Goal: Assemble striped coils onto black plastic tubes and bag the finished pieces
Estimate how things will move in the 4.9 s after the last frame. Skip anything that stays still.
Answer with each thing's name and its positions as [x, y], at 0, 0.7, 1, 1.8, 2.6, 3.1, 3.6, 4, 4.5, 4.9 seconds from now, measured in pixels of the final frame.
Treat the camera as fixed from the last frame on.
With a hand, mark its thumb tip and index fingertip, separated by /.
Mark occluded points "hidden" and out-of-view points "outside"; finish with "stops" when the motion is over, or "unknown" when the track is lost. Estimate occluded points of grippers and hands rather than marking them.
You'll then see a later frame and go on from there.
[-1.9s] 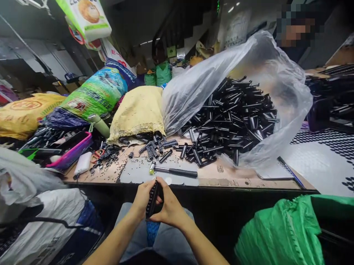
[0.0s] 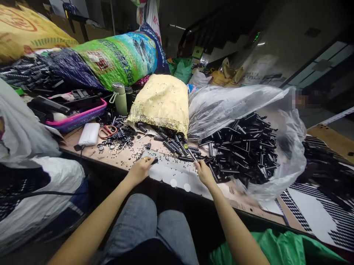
small mallet with yellow-green tip: [194, 159] [195, 177] [199, 178] [184, 174] [204, 182] [208, 183] stops
striped coil: [152, 162] [168, 171] [176, 172] [167, 170] hidden hidden hidden hidden hidden hidden
black plastic tube: [154, 161] [171, 170] [178, 172] [168, 170] hidden hidden hidden hidden hidden hidden
striped coil: hidden hidden hidden hidden hidden [163, 142] [169, 158] [177, 170] [173, 170] [174, 176]
black plastic tube: hidden hidden hidden hidden hidden [202, 161] [184, 155] [184, 166] [180, 175] [177, 176]
left hand: [150, 165]/[156, 159] [168, 172]/[173, 166] [174, 173]/[179, 169] [179, 176]/[181, 168] [158, 140]/[160, 140] [167, 146]/[165, 143] [178, 159]/[174, 158] [183, 169]/[182, 170] [177, 161]/[178, 160] [179, 162]/[180, 165]
right hand: [196, 162]/[196, 166] [197, 185]/[195, 191] [202, 186]/[199, 193] [185, 181]/[184, 189] [201, 182]/[202, 179] [204, 158]/[203, 157] [184, 160]/[182, 162] [192, 159]/[179, 166] [173, 192]/[184, 160] [172, 192]/[181, 160]

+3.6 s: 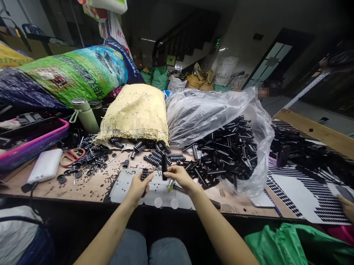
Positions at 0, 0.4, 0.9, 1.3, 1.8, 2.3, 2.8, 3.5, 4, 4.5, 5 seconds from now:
small mallet with yellow-green tip: [191, 194] [191, 194] [191, 194] [191, 194] [191, 194] [191, 194] [176, 188] [157, 189] [183, 193] [191, 193] [191, 193]
striped coil: [144, 175] [154, 188] [151, 190] [151, 197] [151, 198] [156, 188] [151, 185] [144, 179] hidden hidden hidden
black plastic tube: [164, 166] [163, 182] [157, 195] [154, 197] [153, 196] [158, 187] [154, 184] [146, 178] hidden hidden hidden
black plastic tube: hidden hidden hidden hidden hidden hidden hidden hidden hidden [198, 170] [159, 174]
left hand: [155, 174]/[152, 173] [160, 186]/[160, 187] [153, 178]/[157, 175] [156, 178]/[159, 181] [156, 182]/[158, 186] [152, 191]/[159, 183] [146, 191]/[154, 183] [139, 183]/[145, 175] [93, 164]/[88, 156] [141, 145]/[140, 138] [154, 173]/[151, 173]
right hand: [164, 173]/[163, 175] [169, 172]/[158, 182] [150, 221]/[160, 175] [150, 219]/[157, 176] [151, 213]/[156, 177] [163, 199]/[169, 178] [177, 193]/[177, 198] [163, 193]/[165, 198] [182, 190]/[184, 187] [195, 168]/[196, 167] [166, 175]/[169, 174]

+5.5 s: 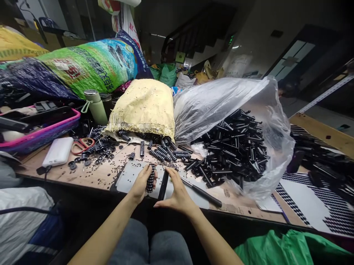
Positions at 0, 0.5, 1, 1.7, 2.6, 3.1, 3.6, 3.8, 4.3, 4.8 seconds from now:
small mallet with yellow-green tip: [198, 191] [198, 191] [198, 191] [198, 191] [177, 189] [151, 195] [185, 188] [190, 191] [202, 192] [202, 192]
striped coil: [150, 179] [150, 177] [154, 180] [157, 191] [159, 179] hidden hidden hidden hidden hidden
black plastic tube: [163, 185] [177, 193] [175, 195] [160, 190] [161, 178] hidden hidden hidden hidden hidden
striped coil: [142, 149] [142, 149] [142, 149] [142, 149] [142, 149] [142, 149] [142, 149] [142, 149] [147, 145] [165, 167]
left hand: [155, 167]/[157, 165] [148, 181]/[148, 175] [156, 163]/[160, 162] [162, 170]/[165, 180] [155, 184]/[163, 177] [161, 187]/[165, 177] [39, 176]/[26, 167] [127, 153]/[124, 146] [147, 148]/[146, 141] [176, 164]/[171, 165]
right hand: [156, 207]/[166, 168] [170, 207]/[180, 179] [170, 214]/[180, 177] [157, 210]/[163, 172] [182, 191]/[182, 198] [162, 195]/[162, 203] [189, 189]/[191, 189] [189, 189]/[191, 188] [195, 153]/[192, 155] [174, 176]/[175, 167]

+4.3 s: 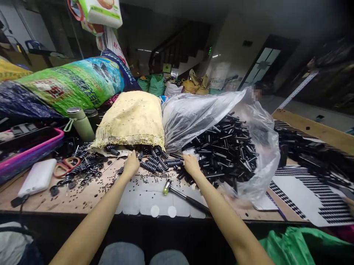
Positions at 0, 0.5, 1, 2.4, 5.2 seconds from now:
striped coil: [137, 156] [155, 178] [146, 182] [151, 203] hidden
black plastic tube: hidden [164, 176] [162, 202] [154, 200] hidden
left hand: [137, 159]/[136, 152] [165, 174]/[161, 175] [152, 181]/[154, 176] [156, 190]/[158, 186] [126, 159]/[122, 152]
right hand: [185, 159]/[183, 161] [164, 186]/[166, 177] [158, 222]/[164, 185] [150, 219]/[155, 184] [189, 150]/[191, 149]

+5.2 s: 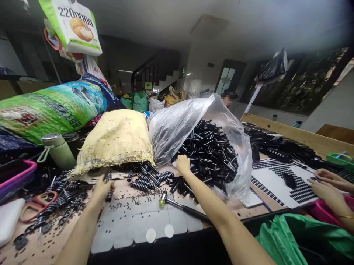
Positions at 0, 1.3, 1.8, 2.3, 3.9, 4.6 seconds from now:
small mallet with yellow-green tip: [185, 209] [185, 209] [185, 209] [185, 209] [178, 213] [171, 214]
striped coil: [108, 184] [143, 221] [143, 224] [151, 212] hidden hidden
black plastic tube: hidden [150, 222] [146, 221] [152, 211] hidden hidden
left hand: [114, 181]/[109, 175] [146, 199]/[151, 198] [149, 200]/[152, 202] [150, 216]/[151, 201] unknown
right hand: [177, 161]/[179, 160] [150, 251]/[151, 197] [146, 247]/[148, 198] [154, 218]/[152, 201] [187, 206]/[192, 211] [179, 173]/[178, 175]

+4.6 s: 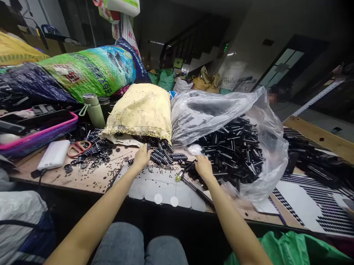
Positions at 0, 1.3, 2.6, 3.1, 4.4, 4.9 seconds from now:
small mallet with yellow-green tip: [195, 189] [195, 189] [195, 189] [179, 194] [187, 189] [189, 189]
striped coil: [148, 149] [153, 182] [167, 185] [161, 183] hidden hidden
black plastic tube: [191, 165] [161, 187] [169, 183] [164, 182] hidden hidden
left hand: [150, 151]/[148, 146] [158, 167]/[163, 165] [163, 189]/[168, 181] [156, 187]/[164, 180] [119, 152]/[116, 150] unknown
right hand: [195, 158]/[194, 160] [149, 211]/[166, 166] [173, 191]/[179, 177] [188, 198]/[188, 207] [188, 191]/[190, 184] unknown

